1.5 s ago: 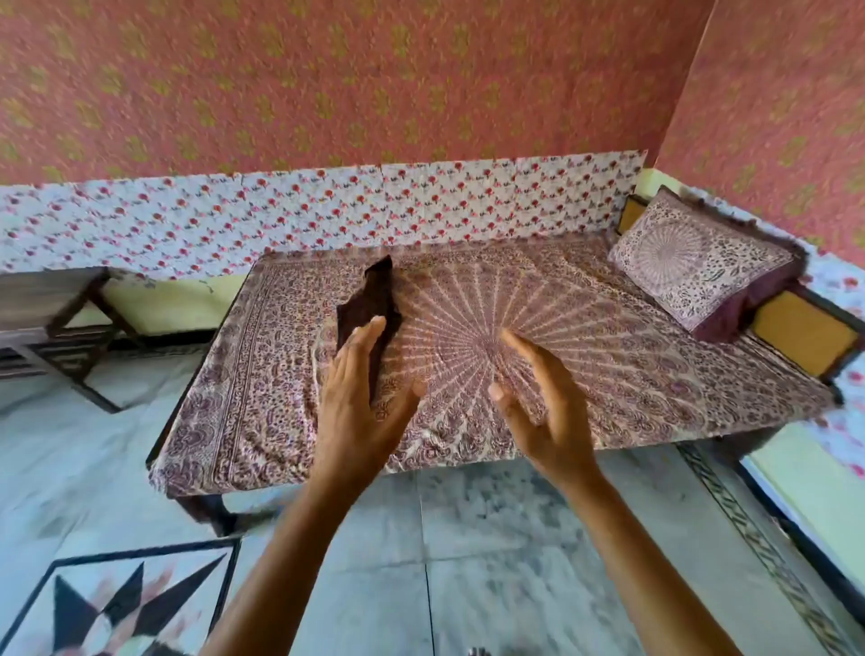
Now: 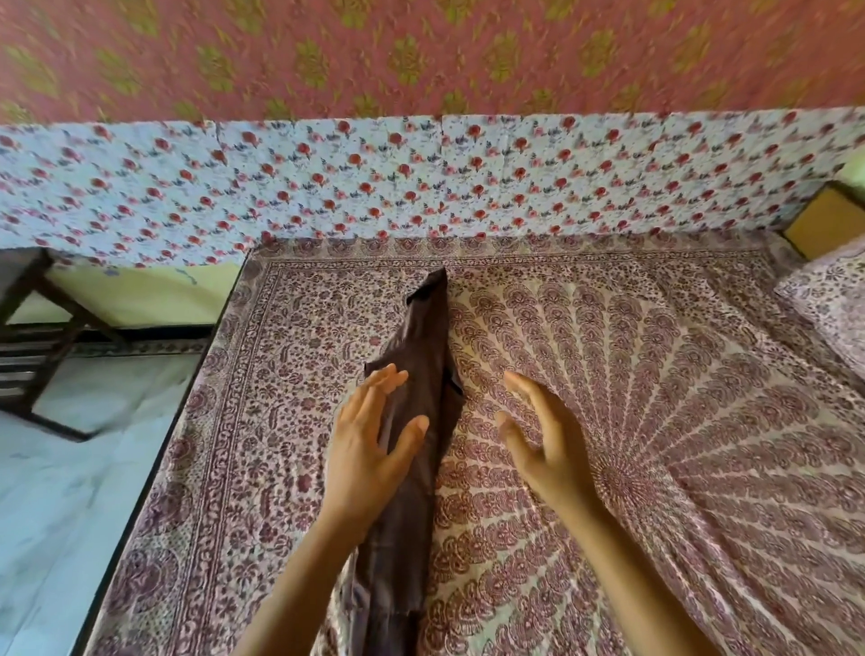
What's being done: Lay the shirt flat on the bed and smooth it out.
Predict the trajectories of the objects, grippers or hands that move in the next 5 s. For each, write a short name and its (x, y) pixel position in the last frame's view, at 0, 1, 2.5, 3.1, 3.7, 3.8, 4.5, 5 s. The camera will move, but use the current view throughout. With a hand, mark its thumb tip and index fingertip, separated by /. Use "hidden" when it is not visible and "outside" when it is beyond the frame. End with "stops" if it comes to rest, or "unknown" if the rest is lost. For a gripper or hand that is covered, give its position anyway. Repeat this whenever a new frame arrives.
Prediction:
dark brown long-sleeved shirt: (416, 406) (429, 395) (433, 333) (544, 446) outside outside outside outside
left hand: (423, 415)/(408, 374) (442, 303)/(428, 304) (428, 86)/(454, 99) outside unknown
right hand: (495, 410)/(501, 368) (471, 331)/(473, 317) (480, 290)/(467, 299) (620, 373)/(595, 371) outside outside unknown

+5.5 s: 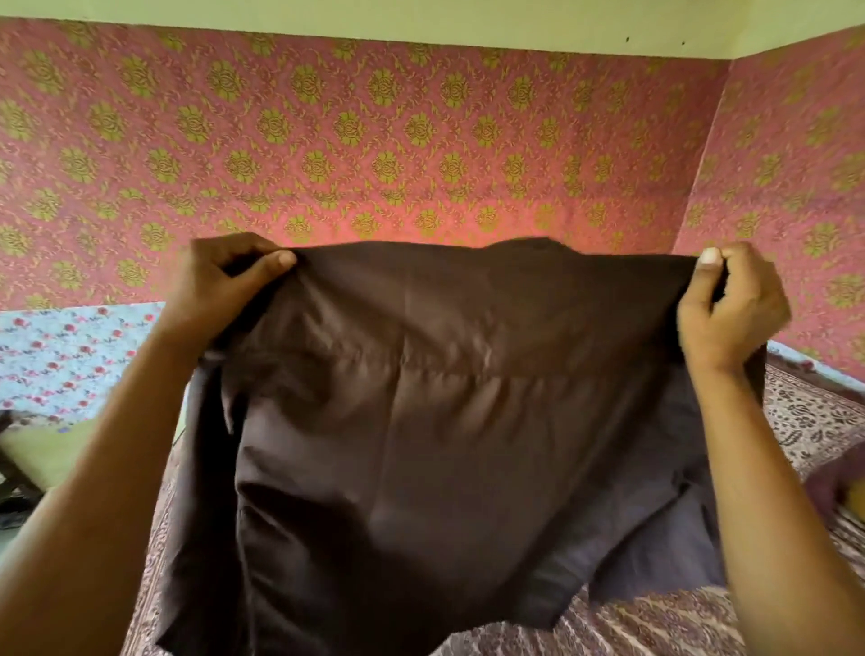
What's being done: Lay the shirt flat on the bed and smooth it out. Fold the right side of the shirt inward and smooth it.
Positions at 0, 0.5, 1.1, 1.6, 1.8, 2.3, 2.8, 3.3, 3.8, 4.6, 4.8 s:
dark brown long-sleeved shirt: (453, 467) (476, 480) (446, 487) (436, 502) (432, 491) (439, 510) (441, 502) (426, 498) (398, 506) (426, 507) (429, 511)
left hand: (292, 254)/(298, 263) (363, 367)/(364, 369) (375, 423)/(372, 419) (368, 438)/(371, 425) (393, 433)/(391, 423) (394, 463)/(386, 454) (357, 557)/(349, 541) (295, 576)/(275, 563) (228, 579)/(228, 549) (313, 636)/(298, 652) outside
right hand: (726, 248)/(715, 267) (575, 352)/(578, 356) (492, 413)/(489, 407) (476, 432)/(474, 415) (455, 434)/(459, 425) (454, 462)/(461, 452) (457, 539)/(459, 525) (368, 563)/(369, 546) (304, 589)/(314, 571) (427, 617)/(431, 606) (495, 624)/(505, 600)

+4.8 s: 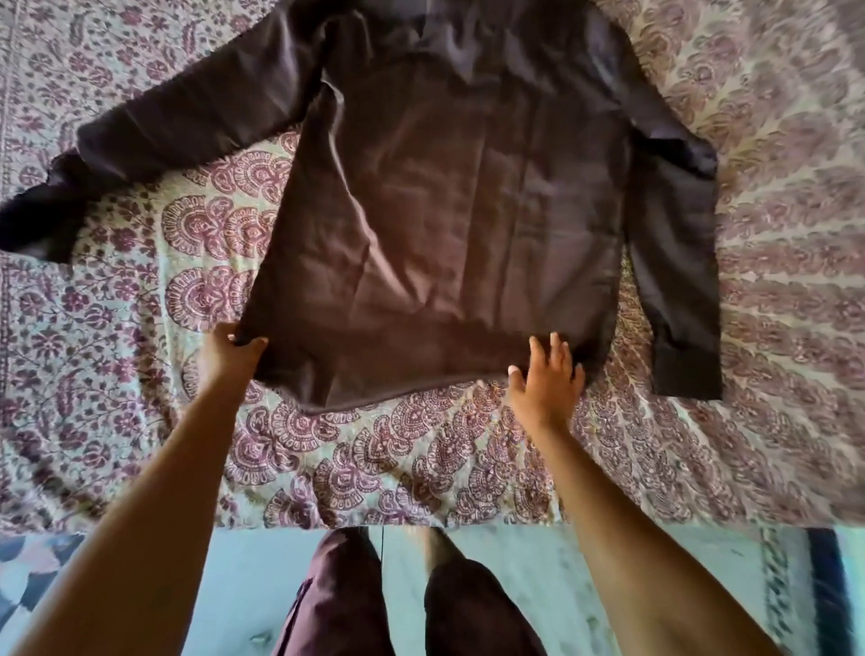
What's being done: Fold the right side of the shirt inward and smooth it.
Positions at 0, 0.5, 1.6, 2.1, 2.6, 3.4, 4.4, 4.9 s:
dark brown long-sleeved shirt: (453, 189) (464, 190) (458, 200) (459, 207) (464, 211) (455, 215) (452, 224) (453, 222)
left hand: (264, 350)/(243, 344) (259, 346)/(250, 357) (297, 410)/(273, 416) (351, 434)/(359, 431) (358, 310)/(365, 309) (392, 376)/(391, 376) (427, 390)/(414, 380) (413, 457)/(425, 426)
right hand: (514, 367)/(537, 339) (590, 386)/(586, 384) (513, 429)/(518, 461) (457, 453)/(452, 438) (513, 332)/(496, 318) (490, 354)/(492, 356) (495, 375)/(489, 391) (469, 404)/(474, 404)

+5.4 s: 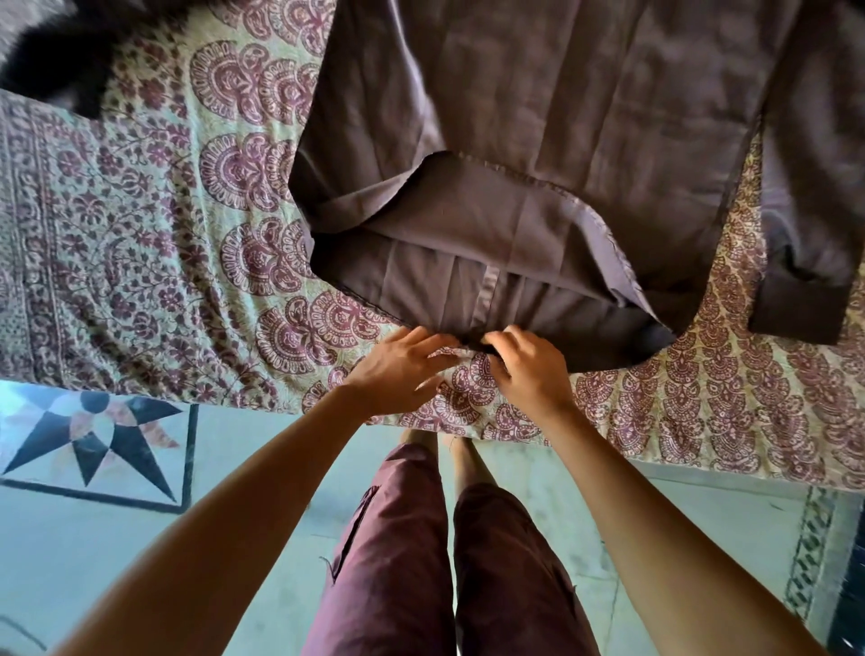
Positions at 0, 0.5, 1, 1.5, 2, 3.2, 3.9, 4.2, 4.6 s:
dark brown long-sleeved shirt: (541, 81) (538, 71) (540, 70) (530, 94) (533, 94) (535, 94) (550, 51) (559, 39) (569, 26)
left hand: (439, 376)/(456, 358) (401, 304)/(405, 296) (293, 218)/(293, 202) (259, 254)/(272, 241) (287, 233)/(278, 242) (430, 369)/(449, 326) (421, 207)/(415, 162) (350, 94)/(335, 46) (452, 99)/(464, 57)
right hand: (495, 357)/(486, 342) (501, 336)/(499, 323) (600, 276)/(620, 246) (604, 365)/(606, 358) (691, 342)/(691, 352) (502, 362)/(511, 315) (493, 215)/(521, 172) (498, 189)/(530, 152) (500, 100)/(533, 66)

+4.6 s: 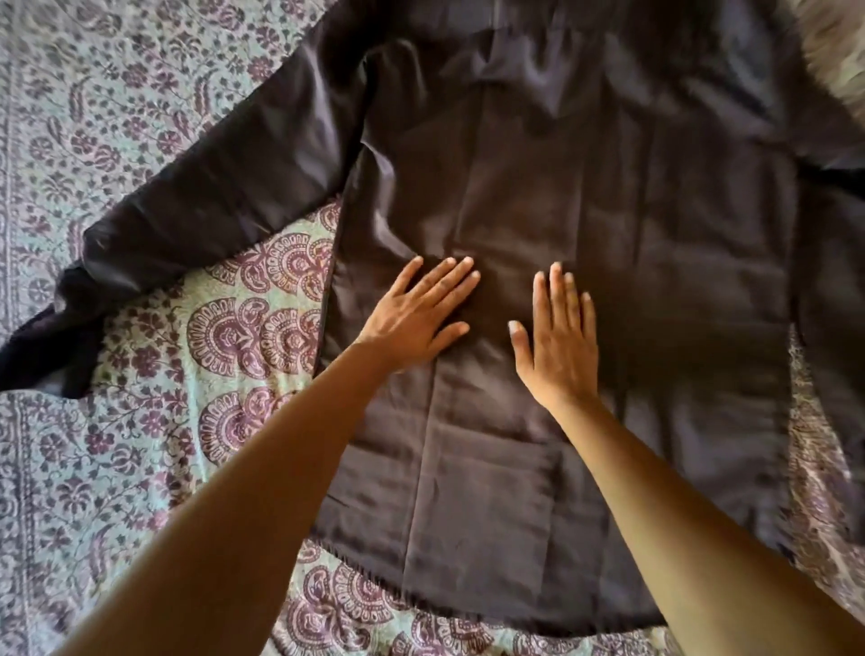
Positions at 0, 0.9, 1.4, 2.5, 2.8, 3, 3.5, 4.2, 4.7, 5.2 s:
dark brown long-sleeved shirt: (574, 250) (540, 211) (520, 184) (516, 188) (518, 191) (513, 191) (512, 207) (512, 207) (543, 240) (553, 233)
left hand: (464, 324)/(468, 277) (269, 22)/(277, 32) outside outside (314, 74)/(306, 42) (306, 55)/(291, 18) (366, 182)/(343, 150) (367, 185)/(343, 149) (336, 203)/(315, 166) (354, 254)/(323, 222)
right hand: (515, 321)/(541, 279) (441, 57)/(455, 20) (431, 16)/outside (400, 26)/outside (409, 27)/outside (392, 104)/(390, 67) (427, 49)/(437, 6) (356, 114)/(350, 76) (448, 180)/(449, 139) (450, 173)/(449, 136)

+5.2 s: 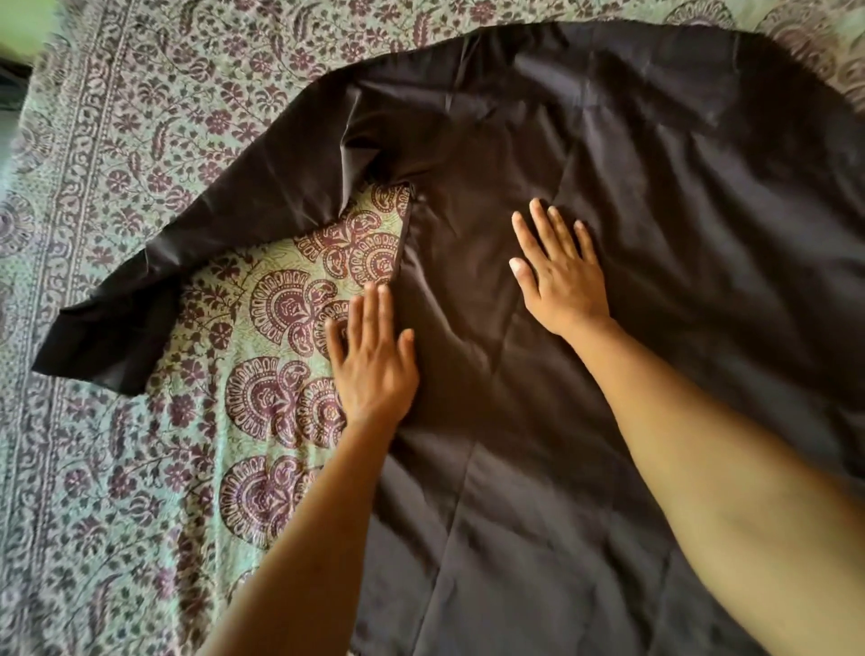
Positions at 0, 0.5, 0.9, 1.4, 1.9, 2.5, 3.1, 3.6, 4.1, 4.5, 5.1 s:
dark brown long-sleeved shirt: (622, 345) (627, 358) (625, 375) (627, 391) (649, 387) (646, 381) (614, 369) (626, 345) (636, 319) (677, 340) (658, 324)
left hand: (406, 332)/(377, 291) (441, 401)/(420, 355) (449, 469)/(427, 417) (388, 541)/(354, 487) (422, 583)/(362, 537) (675, 489)/(642, 430) (678, 354)/(661, 309) (657, 167)/(640, 140) (627, 31)/(631, 17) (611, 169)/(610, 170) (670, 59)/(667, 46)
right hand: (517, 261)/(520, 219) (529, 352)/(538, 306) (478, 404)/(488, 351) (519, 454)/(540, 400) (601, 490)/(616, 434) (811, 533)/(831, 478) (851, 326)/outside (856, 187)/outside (804, 75)/(814, 52) (777, 183)/(774, 190) (786, 67)/(803, 55)

